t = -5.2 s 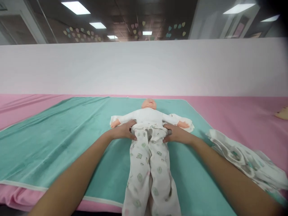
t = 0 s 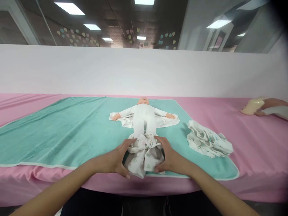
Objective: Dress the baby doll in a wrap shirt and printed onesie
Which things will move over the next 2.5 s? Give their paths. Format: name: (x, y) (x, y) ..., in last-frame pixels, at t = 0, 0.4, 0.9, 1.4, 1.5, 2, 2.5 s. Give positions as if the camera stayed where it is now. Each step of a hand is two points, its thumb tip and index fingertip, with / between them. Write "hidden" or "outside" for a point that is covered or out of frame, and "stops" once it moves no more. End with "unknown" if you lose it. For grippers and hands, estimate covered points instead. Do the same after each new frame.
printed baby pants: (144, 155) (145, 154) (148, 186) (154, 199) (152, 179) (137, 184) (137, 152)
left hand: (132, 175)/(137, 140) (133, 162)/(138, 145) (138, 192)/(136, 184) unknown
right hand: (155, 169)/(154, 136) (155, 160)/(155, 146) (157, 187)/(161, 178) (173, 208)/(180, 203) (178, 187)/(184, 185) (146, 170)/(156, 173) (140, 149)/(133, 154)

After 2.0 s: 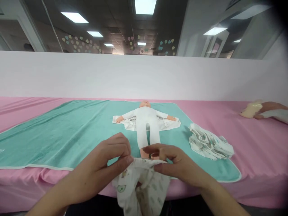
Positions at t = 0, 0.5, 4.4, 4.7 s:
printed baby pants: (143, 185) (141, 154) (129, 147) (129, 147)
cream baby shirt: (163, 124) (163, 124) (157, 124) (154, 123)
left hand: (132, 157)/(126, 170) (142, 161)/(136, 133) (109, 113)/(111, 111) (112, 111)/(114, 112)
right hand: (154, 169)/(162, 172) (147, 149)/(140, 154) unknown

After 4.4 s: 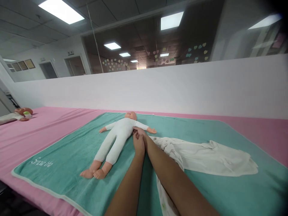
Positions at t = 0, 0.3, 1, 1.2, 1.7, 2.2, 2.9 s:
printed baby pants: (169, 168) (169, 168) (169, 168) (169, 168) (169, 168) outside (170, 215)
cream baby shirt: (207, 157) (206, 157) (195, 154) (196, 154) (192, 180) (195, 190) (190, 195)
left hand: (141, 134)/(142, 131) (145, 133)/(147, 133) (156, 143)/(150, 140) (156, 144)/(153, 140) (168, 147)/(169, 148) (179, 183)/(186, 160) (178, 175)/(184, 163)

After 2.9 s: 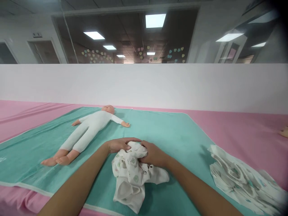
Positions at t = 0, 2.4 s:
right hand: (140, 160)/(140, 150) (183, 167)/(176, 162)

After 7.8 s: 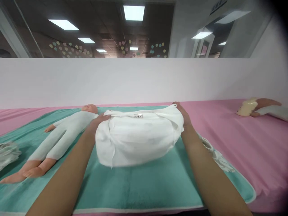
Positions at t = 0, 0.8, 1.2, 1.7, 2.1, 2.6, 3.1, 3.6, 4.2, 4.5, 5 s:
white wrap shirt with teal print: (140, 137) (133, 140) (135, 137) (137, 136) (139, 134) (141, 134) (140, 135) stops
right hand: (175, 104)/(172, 108) (157, 125)/(156, 126) (160, 120)/(162, 122) (161, 119)/(162, 119) (165, 117)/(165, 115) (169, 116)/(167, 114) (141, 129)/(140, 129) (142, 126)/(144, 121) (141, 124)/(144, 118) (141, 124)/(144, 120) (143, 139)/(142, 131)

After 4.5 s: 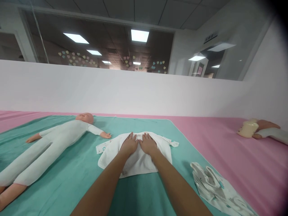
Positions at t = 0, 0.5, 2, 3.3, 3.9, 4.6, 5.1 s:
left hand: (137, 141)/(139, 137) (138, 157)/(140, 149) (153, 176)/(151, 176) (164, 161)/(167, 158) (124, 143)/(127, 140) (98, 142)/(100, 137) (114, 151)/(110, 148)
right hand: (140, 140)/(143, 135) (142, 160)/(140, 150) (168, 144)/(170, 144) (169, 146)/(164, 142) (165, 144)/(164, 140) (167, 145)/(168, 142) (140, 158)/(139, 150)

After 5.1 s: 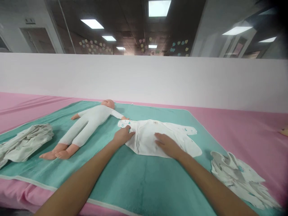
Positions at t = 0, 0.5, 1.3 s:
left hand: (134, 132)/(131, 130) (130, 128)/(133, 124) (133, 127)/(133, 129)
right hand: (158, 140)/(156, 134) (134, 136)/(133, 134) (141, 131)/(141, 125)

